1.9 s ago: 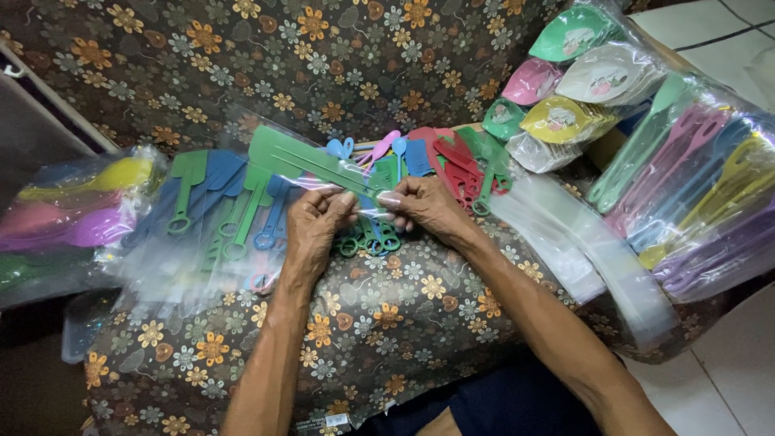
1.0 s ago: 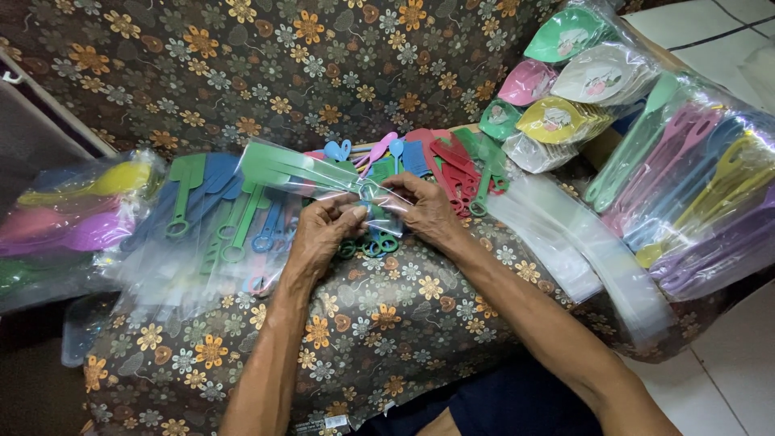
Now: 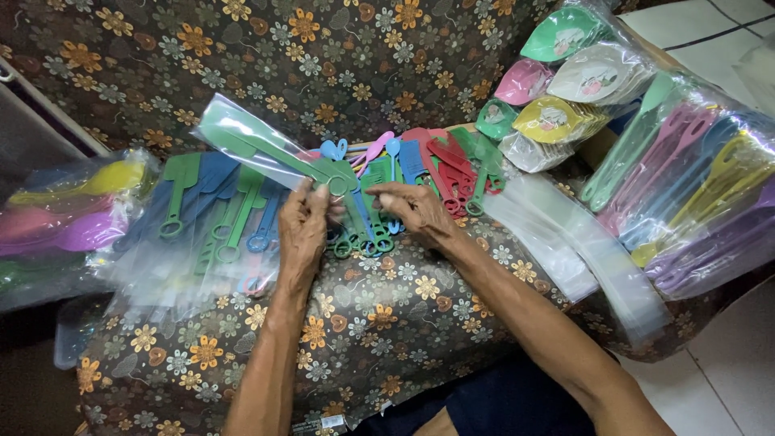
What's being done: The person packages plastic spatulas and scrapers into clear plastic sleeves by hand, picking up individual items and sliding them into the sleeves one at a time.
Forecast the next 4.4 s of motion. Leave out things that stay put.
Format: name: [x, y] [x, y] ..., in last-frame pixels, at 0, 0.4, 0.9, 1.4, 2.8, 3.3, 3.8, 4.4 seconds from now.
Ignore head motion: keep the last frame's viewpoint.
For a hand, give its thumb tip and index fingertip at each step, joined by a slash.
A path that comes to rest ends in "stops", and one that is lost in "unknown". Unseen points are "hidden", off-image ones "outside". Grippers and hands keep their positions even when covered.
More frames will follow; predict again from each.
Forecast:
green spatula in clear sleeve: [279, 155] [308, 140] [312, 158] [260, 187] stops
clear plastic sleeve: hidden hidden hidden hidden hidden [607, 250] [416, 181] [360, 190]
left hand: [323, 192]/[316, 175] [324, 192]/[289, 157] [301, 203]/[306, 191] [341, 193]/[348, 180] [371, 211]/[366, 204] [369, 210]/[363, 203] [337, 173]/[348, 164] [348, 189]/[321, 166]
right hand: [389, 199]/[370, 190] [384, 208]/[384, 191] [386, 206]/[384, 192] [390, 207]/[387, 196] [555, 217]/[570, 224] [568, 204]/[575, 214] [435, 181]/[421, 168] [381, 174]/[371, 158]

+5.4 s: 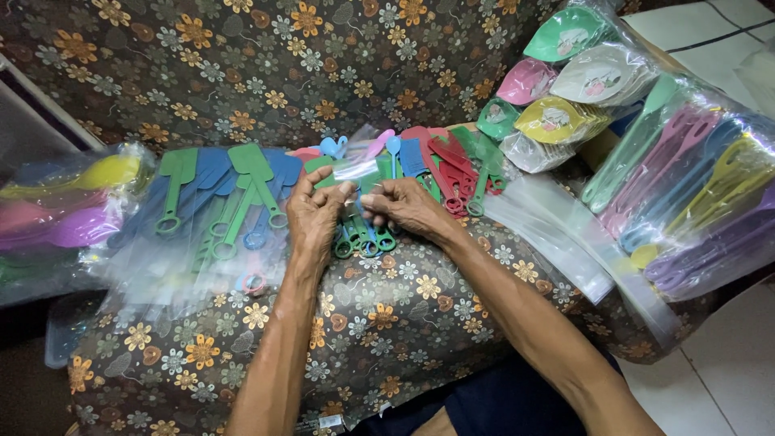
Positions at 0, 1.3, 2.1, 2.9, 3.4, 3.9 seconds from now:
clear plastic sleeve: [361, 170] [341, 179] [339, 169] [349, 159] [347, 155] [348, 162]
left hand: [348, 182]/[328, 168] [347, 188]/[352, 169] [341, 185]/[310, 150] [357, 196]/[354, 176] [369, 205]/[364, 177] [359, 194]/[357, 176]
right hand: [365, 204]/[367, 208] [383, 172]/[379, 153] [367, 200]/[368, 198] [372, 193]/[374, 199] [367, 188]/[379, 199] [366, 194]/[366, 191]

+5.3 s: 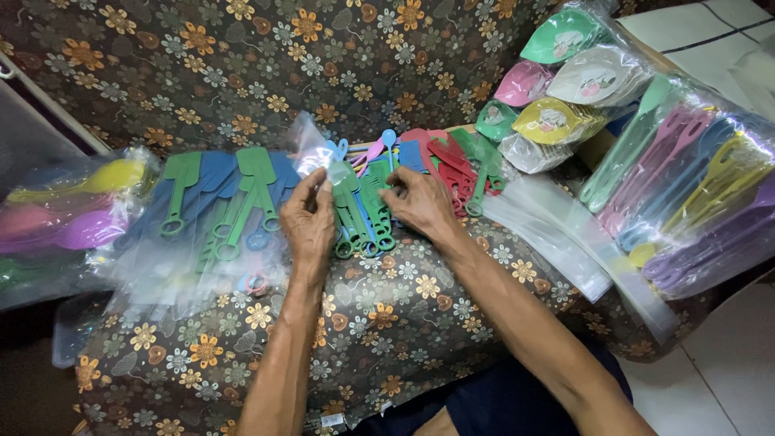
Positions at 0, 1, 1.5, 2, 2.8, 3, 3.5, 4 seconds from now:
clear plastic sleeve: [312, 148] [316, 149] [304, 146] [317, 150] [329, 153] [330, 153] [334, 153] [340, 154]
green ring-handled spatula: [375, 206] [374, 187] [372, 186] [396, 207] [397, 230] [396, 229] [397, 224] [395, 216]
left hand: [329, 184]/[323, 169] [326, 182]/[322, 170] [315, 181]/[313, 171] [329, 180]/[327, 172] [343, 188]/[342, 170] [342, 189]/[341, 169] [341, 194]/[344, 167] [336, 185]/[321, 174]
right hand: [385, 195]/[387, 186] [385, 218]/[381, 188] [379, 196]/[378, 199] [380, 188]/[378, 187] [364, 212]/[355, 182] [370, 208]/[359, 180] [381, 202]/[373, 173] [368, 201]/[363, 187]

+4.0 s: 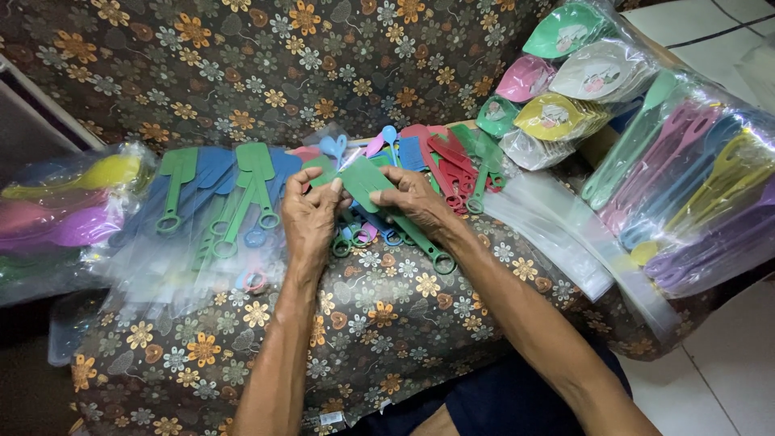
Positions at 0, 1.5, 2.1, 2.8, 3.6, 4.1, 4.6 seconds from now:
clear plastic sleeve: [339, 150] [329, 143] [329, 152] [317, 144] [287, 137] stops
green ring-handled spatula: [395, 213] [374, 193] [359, 180] [342, 167] [316, 156] [317, 154] [307, 153]
left hand: [336, 181]/[320, 170] [340, 180]/[340, 181] [348, 187]/[334, 175] [349, 188]/[337, 178] [342, 185]/[330, 176] stops

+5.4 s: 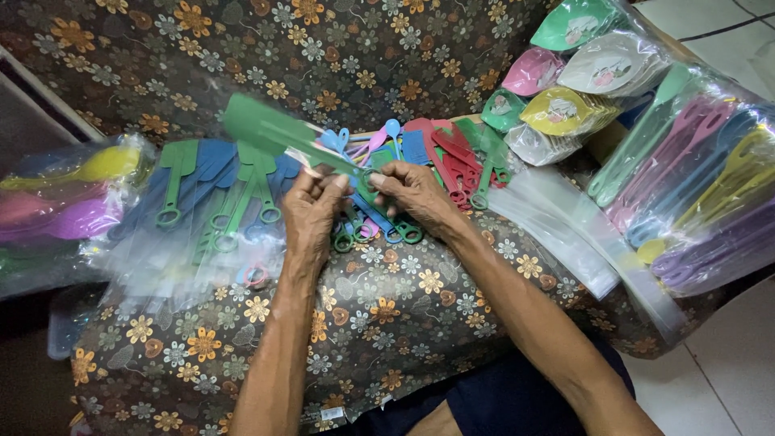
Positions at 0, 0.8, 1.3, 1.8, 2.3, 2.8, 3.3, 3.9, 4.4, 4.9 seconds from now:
clear plastic sleeve: [295, 139] [301, 148] [304, 146] [309, 147] [308, 150] [313, 149] [352, 132] [359, 168] [358, 161] [295, 177]
green ring-handled spatula: [298, 143] [298, 149] [297, 146] [300, 147] [299, 149] [302, 146] [351, 125] [361, 164] [360, 156] [295, 173]
left hand: [343, 176]/[337, 166] [343, 178]/[335, 177] [351, 178]/[343, 176] [354, 181]/[347, 180] [360, 188]/[349, 172] [360, 188]/[352, 176] [355, 194]/[362, 182] [324, 186]/[335, 167] [341, 196]/[347, 191] [253, 209]/[254, 187]
right hand: [374, 179]/[371, 180] [371, 179]/[367, 183] [371, 179]/[373, 182] [370, 179]/[372, 182] [372, 173]/[373, 161] [371, 184]/[376, 176] [374, 182]/[373, 170] [380, 187]/[381, 178] [377, 188]/[375, 179] [381, 184]/[377, 172]

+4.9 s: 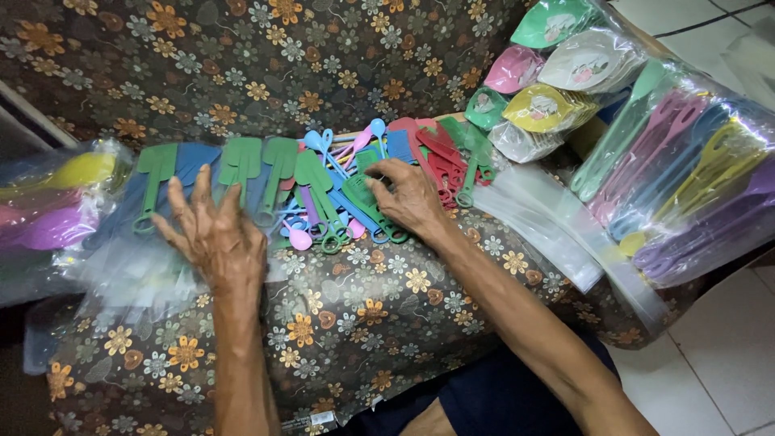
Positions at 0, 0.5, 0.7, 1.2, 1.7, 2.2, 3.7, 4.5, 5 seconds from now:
clear plastic sleeve: hidden hidden hidden [593, 241] [545, 205] [330, 198] [340, 145] [235, 165] [272, 177]
green ring-handled spatula: [322, 196] [322, 196] [322, 196] [322, 196] [322, 196] [322, 196] [322, 196] [340, 187] [379, 169]
purple plastic utensil: [310, 206] hidden hidden hidden hidden hidden hidden [320, 190] [342, 176]
left hand: [239, 213]/[239, 190] [329, 199]/[330, 191] [330, 202]/[329, 199] [326, 203]/[327, 198] [321, 197]/[327, 183] [310, 188]/[308, 182] [299, 191]/[268, 159] [277, 190]/[261, 169] [293, 186]/[282, 169]
right hand: [370, 184]/[365, 173] [514, 192]/[516, 183] [539, 212]/[548, 214] [548, 197]/[551, 207] [506, 179]/[512, 183] [326, 186]/[325, 178] [371, 170]/[378, 171] [333, 225]/[334, 214] [366, 202]/[370, 186]

